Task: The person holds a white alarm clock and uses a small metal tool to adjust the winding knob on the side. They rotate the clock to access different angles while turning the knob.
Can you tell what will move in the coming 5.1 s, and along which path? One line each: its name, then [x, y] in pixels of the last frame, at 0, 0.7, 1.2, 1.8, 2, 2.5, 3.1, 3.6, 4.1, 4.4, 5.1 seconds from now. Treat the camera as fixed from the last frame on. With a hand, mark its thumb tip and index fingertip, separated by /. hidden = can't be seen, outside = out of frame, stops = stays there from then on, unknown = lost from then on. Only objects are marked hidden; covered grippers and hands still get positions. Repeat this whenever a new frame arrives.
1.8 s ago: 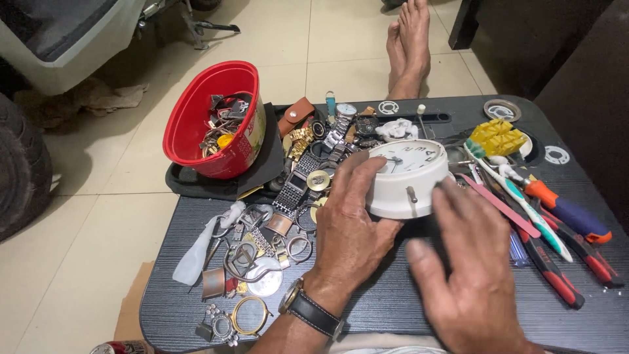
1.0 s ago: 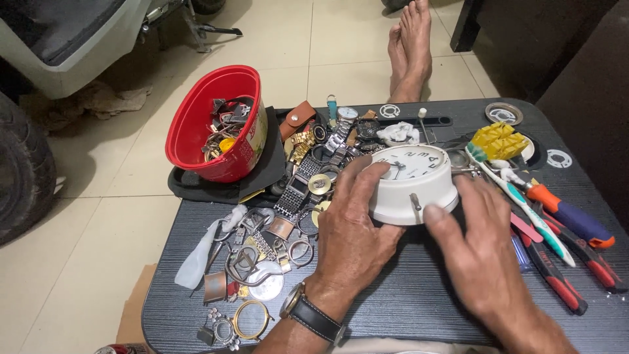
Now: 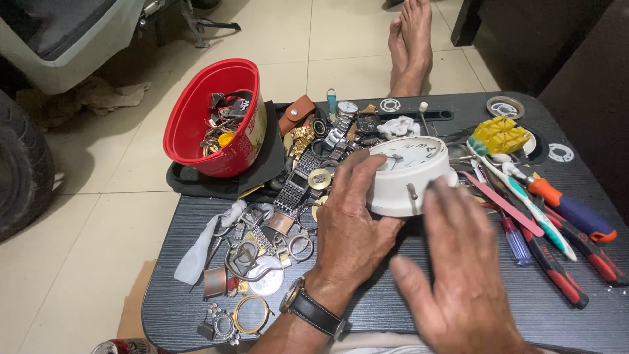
white alarm clock: [408, 176] [421, 184] [426, 186] [429, 184] [428, 184] [425, 184] stops
small piece of sandpaper, dark with yellow back: hidden hidden hidden hidden hidden hidden hidden [473, 238] [471, 226] [457, 199] [468, 200]
left hand: [401, 208]/[383, 158] [411, 216]/[400, 160] [400, 213]/[389, 149] [409, 208]/[412, 160] [409, 208]/[406, 157] [415, 208]/[406, 161] [414, 211]/[402, 162] [411, 209]/[396, 158] [417, 207]/[397, 160] [413, 212]/[400, 160] [410, 209]/[400, 161]
right hand: [400, 267]/[430, 194] [467, 210]/[470, 176] [476, 192]/[463, 173] [461, 239]/[476, 200] [443, 253]/[464, 205] [443, 253]/[463, 205] [435, 247]/[464, 194] [493, 228]/[491, 225] [504, 217]/[472, 208] [466, 205]/[484, 194] [475, 195]/[473, 183]

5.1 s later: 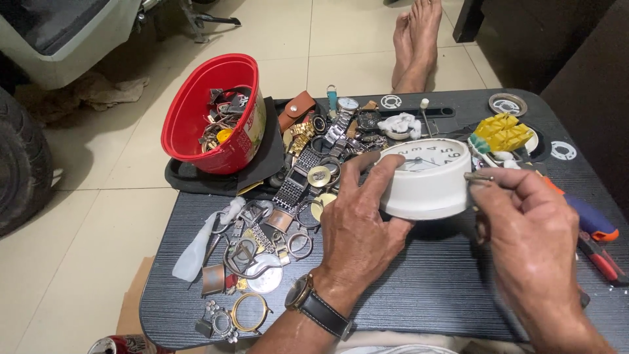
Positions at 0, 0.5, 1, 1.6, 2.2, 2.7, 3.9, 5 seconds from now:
white alarm clock: [425, 179] [429, 180] [433, 179] [435, 183] [435, 186] [436, 186] [432, 184] [425, 185]
small piece of sandpaper, dark with yellow back: [472, 197] [475, 195] [478, 194] [477, 203] [481, 198] [484, 193] hidden [449, 210]
left hand: [413, 206]/[403, 157] [416, 206]/[406, 158] [410, 207]/[392, 148] [415, 219]/[382, 135] [407, 210]/[410, 165] [409, 215]/[416, 166] [405, 218]/[414, 166] [422, 218]/[410, 166]
right hand: [478, 192]/[477, 180] [485, 186]/[483, 174] [490, 184]/[472, 181] [492, 195]/[471, 183] [494, 189]/[471, 182] [494, 181]/[479, 173] [482, 176]/[471, 176] [467, 191]/[467, 184]

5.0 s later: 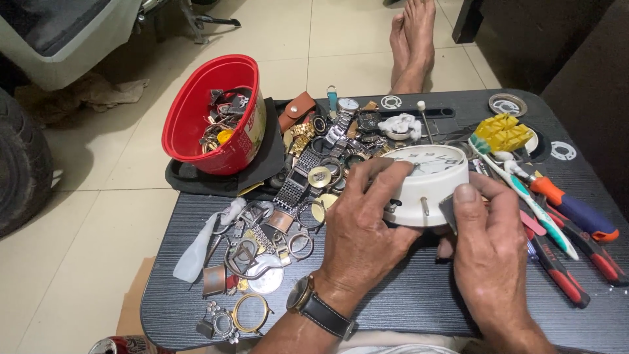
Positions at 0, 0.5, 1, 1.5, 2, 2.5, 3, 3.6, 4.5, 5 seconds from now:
small piece of sandpaper, dark with yellow back: [449, 210] [443, 215] [455, 204] [467, 194] [450, 212] [461, 194] [472, 189] hidden hidden hidden
left hand: [422, 219]/[409, 166] [409, 218]/[411, 166] [418, 215]/[411, 167] [416, 214]/[415, 168] [407, 213]/[411, 164] [417, 212]/[413, 165] stops
right hand: [467, 191]/[466, 184] [465, 191]/[466, 175] [480, 179]/[468, 189] [477, 180]/[479, 189] [440, 217]/[466, 181] [466, 193]/[481, 195] [481, 182]/[477, 188] [471, 167]/[461, 173] [466, 188]/[465, 178] [478, 162]/[460, 168]

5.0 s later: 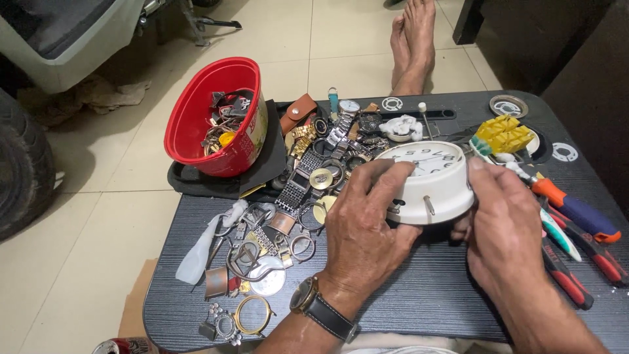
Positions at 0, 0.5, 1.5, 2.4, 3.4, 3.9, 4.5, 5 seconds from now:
left hand: [417, 212]/[412, 167] [415, 213]/[411, 163] [414, 213]/[405, 162] [414, 210]/[414, 156] [410, 219]/[417, 165] [408, 217]/[417, 168] [397, 220]/[421, 170] [402, 219]/[425, 173]
right hand: [480, 163]/[462, 168] [479, 151]/[455, 165] [473, 161]/[455, 170] [467, 176]/[453, 153] [475, 167]/[466, 167] [467, 195]/[485, 167] [488, 193]/[464, 162] [470, 193]/[469, 164]

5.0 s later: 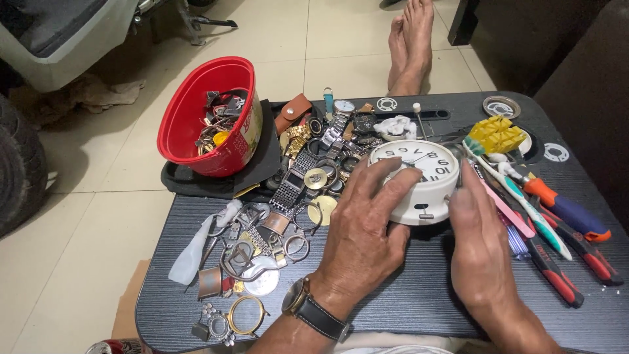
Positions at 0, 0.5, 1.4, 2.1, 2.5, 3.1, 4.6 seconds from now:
left hand: [398, 221]/[420, 175] [390, 225]/[417, 176] [391, 224]/[415, 177] [395, 220]/[412, 178] stops
right hand: [465, 195]/[464, 166] [449, 201]/[441, 167] [439, 203]/[442, 171] [431, 234]/[460, 179] [450, 185]/[449, 159] [428, 226]/[458, 184] [405, 223]/[453, 158]

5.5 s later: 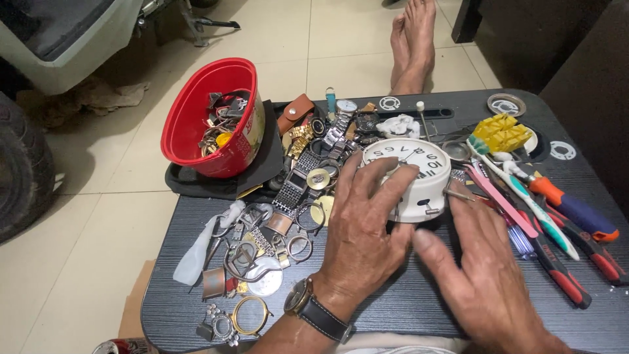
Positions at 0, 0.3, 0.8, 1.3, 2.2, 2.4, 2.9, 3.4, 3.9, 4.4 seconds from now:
left hand: [398, 223]/[415, 171] [407, 216]/[421, 173] [402, 227]/[429, 181] [400, 225]/[429, 178] [397, 224]/[424, 178] [406, 216]/[425, 177] [411, 213]/[423, 174] [407, 214]/[420, 174] [401, 218]/[420, 173] [397, 222]/[422, 176]
right hand: [423, 238]/[443, 192] [411, 248]/[446, 201] [408, 248]/[447, 208] [406, 246]/[450, 207] [407, 244]/[441, 207] [410, 229]/[436, 198] [409, 235]/[439, 193] [427, 244]/[441, 194] [418, 263]/[444, 206] [424, 262]/[441, 204]

